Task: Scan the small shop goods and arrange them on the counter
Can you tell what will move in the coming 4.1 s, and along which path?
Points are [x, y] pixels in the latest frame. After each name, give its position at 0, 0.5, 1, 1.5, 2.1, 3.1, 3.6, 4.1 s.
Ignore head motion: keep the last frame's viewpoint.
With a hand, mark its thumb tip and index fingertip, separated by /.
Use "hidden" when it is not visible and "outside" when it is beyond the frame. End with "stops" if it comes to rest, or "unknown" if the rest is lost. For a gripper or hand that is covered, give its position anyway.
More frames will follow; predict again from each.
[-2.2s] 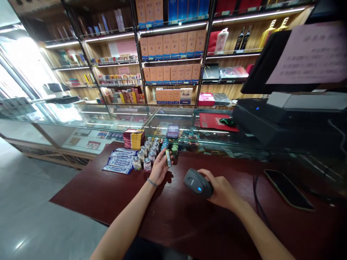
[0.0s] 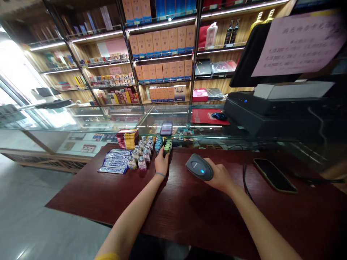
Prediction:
gray handheld barcode scanner: [200, 168] [200, 168] [203, 163] [211, 159] [211, 160] [212, 160] [197, 174] [200, 170]
green gum pack: [167, 151] [167, 151] [167, 151] [167, 151] [167, 151] [173, 155] stops
left hand: [168, 153]/[165, 146] [169, 154]/[165, 146] [167, 158]/[164, 153] [166, 164]/[166, 163] [174, 157]/[166, 143] [172, 153]/[168, 146] [171, 152]/[170, 148] [170, 152]/[171, 148]
right hand: [203, 175]/[199, 163] [202, 174]/[199, 163] [203, 170]/[203, 161] [210, 166]/[211, 156] [209, 167]/[210, 159] [210, 169]/[210, 158] [205, 182]/[196, 168] [206, 178]/[200, 167]

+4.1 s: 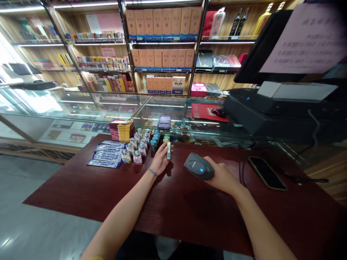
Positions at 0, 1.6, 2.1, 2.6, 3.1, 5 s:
gray handheld barcode scanner: [199, 167] hidden [263, 147] [262, 147] [234, 149] hidden
green gum pack: [169, 150] [230, 138] [232, 138] [240, 139] stops
green gum pack: [165, 144] [165, 144] [165, 144] [165, 144] hidden [169, 149]
left hand: [168, 147]/[168, 143] [219, 142]/[216, 139] [216, 142]/[215, 138] [216, 143]/[211, 138] [180, 145]/[174, 141] [169, 145]/[168, 139]

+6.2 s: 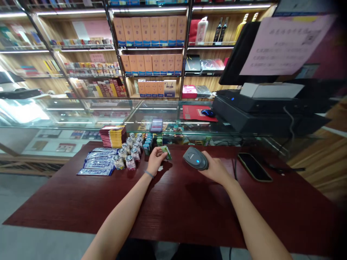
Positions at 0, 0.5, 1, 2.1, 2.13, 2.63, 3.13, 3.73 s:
gray handheld barcode scanner: [196, 159] [234, 144] [243, 143] [240, 143] [240, 143] [213, 149] [200, 156] [199, 157]
green gum pack: [166, 152] [201, 153] [213, 144] [213, 140] stops
left hand: [168, 153]/[164, 149] [198, 155]/[198, 151] [210, 147]/[210, 144] [209, 145]/[206, 136] [208, 145]/[205, 136] [168, 149]/[165, 143] [166, 151]/[160, 139] [163, 150]/[162, 143]
right hand: [198, 167]/[198, 158] [227, 150]/[233, 146] [234, 149]/[242, 146] [232, 149]/[240, 146] [232, 149]/[239, 146] [209, 156]/[214, 149] [198, 162]/[202, 156] [197, 163]/[201, 156]

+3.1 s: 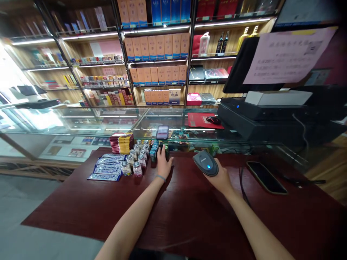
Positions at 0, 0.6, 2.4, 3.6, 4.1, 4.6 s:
green gum pack: [165, 153] [166, 154] [169, 157] [216, 152] stops
left hand: [172, 157]/[165, 145] [168, 156]/[168, 149] [171, 155]/[167, 154] [218, 156]/[216, 152] [216, 154]/[214, 150] [216, 155]/[211, 148]

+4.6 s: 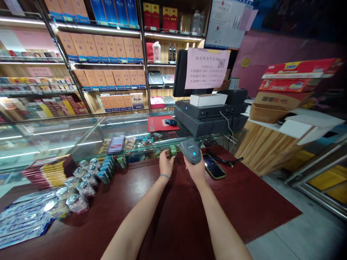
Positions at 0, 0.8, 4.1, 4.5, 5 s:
gray handheld barcode scanner: hidden [162, 167] hidden [191, 149] [197, 148]
green gum pack: [122, 162] [115, 168] [120, 180] [151, 174] [173, 158]
left hand: [173, 157]/[169, 151] [121, 169]/[114, 164] [124, 176]/[122, 175] [155, 173]/[149, 171] [174, 161]/[171, 159]

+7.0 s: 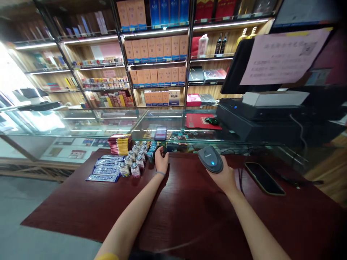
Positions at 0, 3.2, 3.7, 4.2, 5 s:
gray handheld barcode scanner: [211, 160] [209, 160] [250, 152] stops
green gum pack: [162, 151] [166, 159] [207, 159] [215, 159] [216, 158]
left hand: [167, 153]/[163, 147] [166, 157]/[164, 151] [209, 162]/[204, 156] [217, 164]/[214, 158] [216, 163]/[213, 157]
right hand: [208, 166]/[213, 158] [210, 167]/[213, 157] [241, 157]/[249, 154] stops

